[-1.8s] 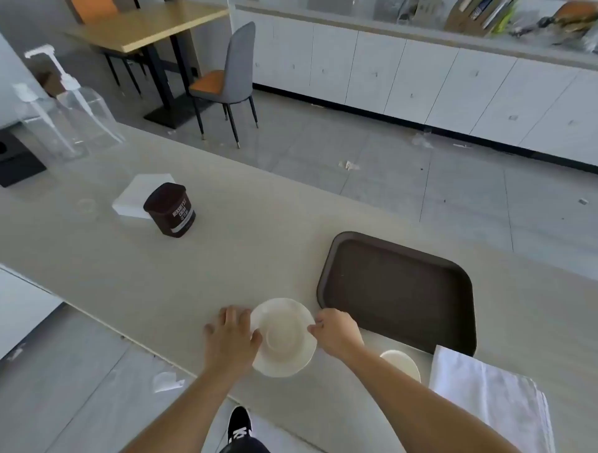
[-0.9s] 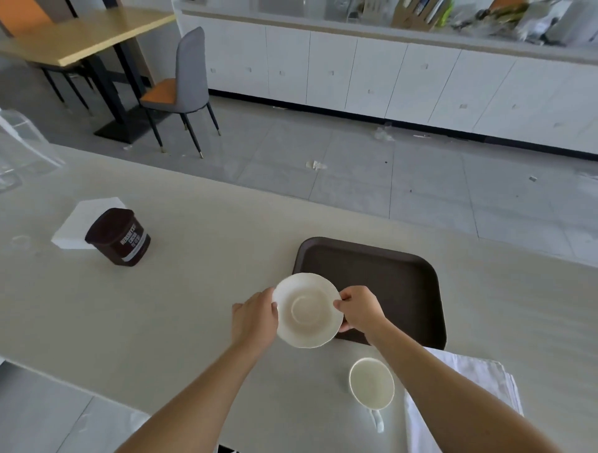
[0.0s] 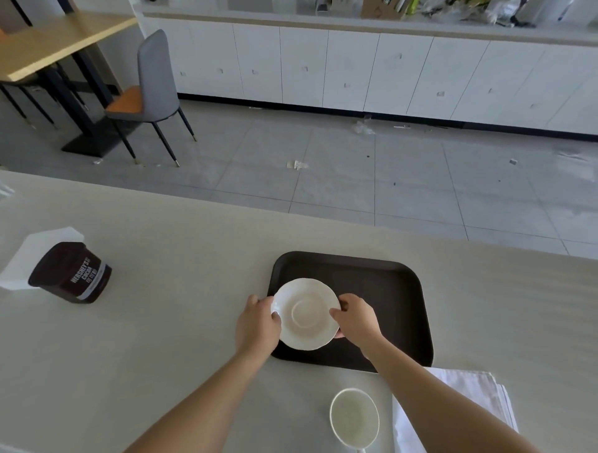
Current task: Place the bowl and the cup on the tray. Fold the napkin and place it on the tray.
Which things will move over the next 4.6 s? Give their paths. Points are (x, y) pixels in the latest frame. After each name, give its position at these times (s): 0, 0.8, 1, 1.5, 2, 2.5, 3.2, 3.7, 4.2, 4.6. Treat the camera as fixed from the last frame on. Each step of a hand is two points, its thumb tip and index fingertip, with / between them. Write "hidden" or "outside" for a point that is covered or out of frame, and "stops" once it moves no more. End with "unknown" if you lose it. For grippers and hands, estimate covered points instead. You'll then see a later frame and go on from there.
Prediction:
white cup with handle: (354, 419) (354, 419) (354, 419) (355, 422) (355, 416) (371, 354) (363, 326) stops
white cloth napkin: (458, 420) (458, 420) (458, 420) (458, 420) (458, 420) (458, 420) (458, 420) (458, 420) (458, 420) outside
left hand: (270, 313)/(273, 309) (255, 353)/(245, 330) (256, 354)/(246, 331) (256, 350)/(245, 327) (257, 351)/(245, 327) (258, 352)/(245, 328) (259, 352)/(245, 328) (257, 355)/(245, 329) (354, 430)/(358, 412) outside/(416, 421)
right hand: (336, 310)/(334, 304) (360, 385)/(370, 367) (342, 440)/(373, 384) (356, 449)/outside (367, 441)/outside (383, 378)/(393, 393) (376, 351)/(383, 343) (404, 370)/(412, 356) (481, 431)/(482, 415) outside/(520, 447)

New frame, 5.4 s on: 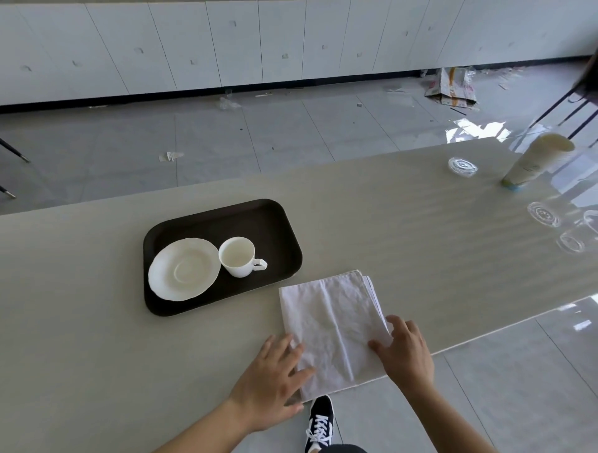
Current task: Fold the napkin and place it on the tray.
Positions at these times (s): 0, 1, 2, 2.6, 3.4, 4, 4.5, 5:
white cloth napkin: (334, 332) (326, 322) (316, 320) (314, 318) (318, 318) (317, 316) (339, 313) (338, 309)
left hand: (300, 420)/(307, 381) (277, 340)/(281, 344) (270, 321)/(268, 308) (299, 341)/(282, 310) (281, 327)/(264, 335) (278, 323)/(279, 325) (317, 318)/(325, 309) (347, 337)/(352, 331)
right hand: (371, 340)/(387, 318) (384, 365)/(380, 337) (356, 304)/(361, 304) (330, 315)/(341, 284) (319, 326)/(317, 307) (328, 314)/(325, 299) (354, 315)/(356, 306) (359, 296)/(360, 320)

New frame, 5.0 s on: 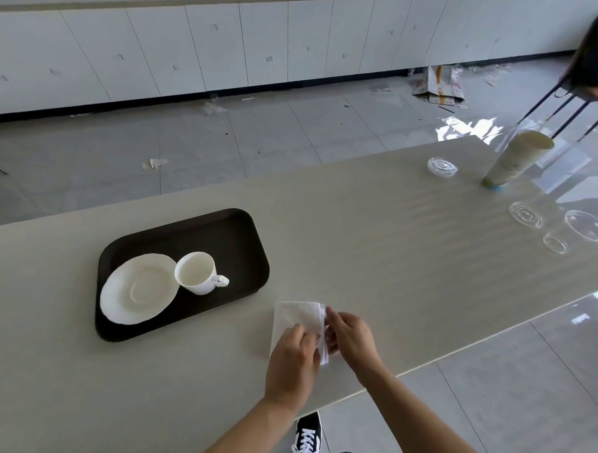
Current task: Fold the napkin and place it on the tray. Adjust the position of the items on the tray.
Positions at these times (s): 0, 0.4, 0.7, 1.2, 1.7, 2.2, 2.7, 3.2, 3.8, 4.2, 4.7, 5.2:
white cloth napkin: (300, 329) (302, 330) (299, 329) (300, 332) (295, 333) (298, 334) (297, 333) (275, 275) (252, 249) stops
left hand: (312, 359)/(317, 352) (321, 370)/(321, 352) (291, 369)/(300, 368) (303, 343)/(287, 310) (295, 353)/(274, 319) (288, 360)/(284, 371) (281, 356)/(279, 358) (256, 294)/(257, 289) (260, 270)/(244, 258) (264, 277)/(245, 265) (234, 311)/(223, 281) (105, 341)/(106, 336)
right hand: (327, 312)/(328, 338) (321, 325)/(327, 306) (323, 324)/(325, 320) (304, 328)/(300, 298) (306, 330)/(311, 296) (320, 339)/(329, 335) (318, 342)/(330, 344) (296, 284)/(304, 286) (270, 250)/(277, 250) (269, 252)/(277, 250) (262, 255)/(262, 244) (206, 289)/(205, 296)

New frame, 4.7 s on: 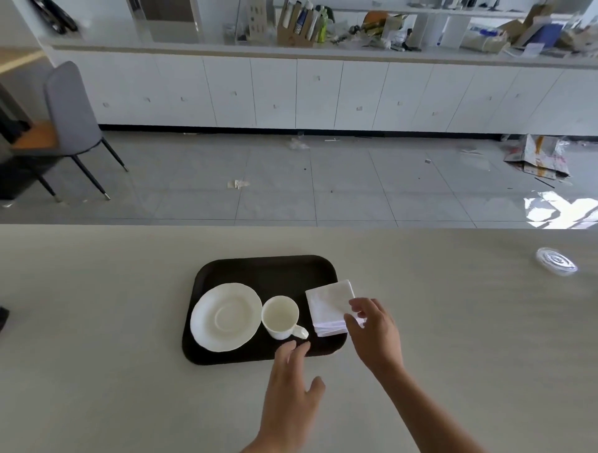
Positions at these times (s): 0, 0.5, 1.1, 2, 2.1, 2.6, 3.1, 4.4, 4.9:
shallow white bowl: (226, 318) (226, 318) (224, 316) (225, 297) (224, 294) (226, 288) stops
left hand: (317, 376)/(309, 338) (191, 363)/(191, 357) (162, 351)/(156, 333) stops
right hand: (348, 318)/(349, 306) (290, 340)/(289, 348) (243, 341)/(237, 348) (235, 325)/(229, 322) (235, 322)/(229, 320) (235, 311)/(238, 308) (231, 313)/(234, 307) (292, 316)/(285, 314) (296, 330)/(298, 334)

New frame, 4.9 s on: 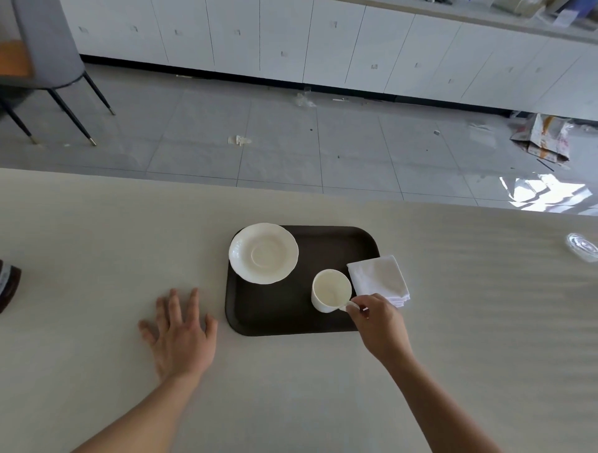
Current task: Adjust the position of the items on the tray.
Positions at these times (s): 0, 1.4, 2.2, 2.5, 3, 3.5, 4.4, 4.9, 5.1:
white cup with handle: (331, 290) (321, 250) stops
white cloth napkin: (379, 280) (379, 280) (379, 280) (379, 280) (379, 280) (380, 283) (363, 270) (359, 270) (358, 267)
left hand: (206, 319)/(192, 297) (206, 318)/(192, 296) (206, 317)/(192, 296) (207, 317)/(193, 297) (268, 314)/(274, 307) (358, 292)/(355, 303) (347, 279)/(335, 273) (353, 293)/(351, 272) (357, 292)/(354, 273)
right hand: (350, 306)/(350, 309) (320, 263)/(320, 276) (316, 262)/(322, 271) (328, 267)/(334, 271) (413, 290)/(410, 289) (406, 284)/(401, 283) (386, 276)/(387, 280) (375, 294)/(373, 280) (380, 288)/(374, 284)

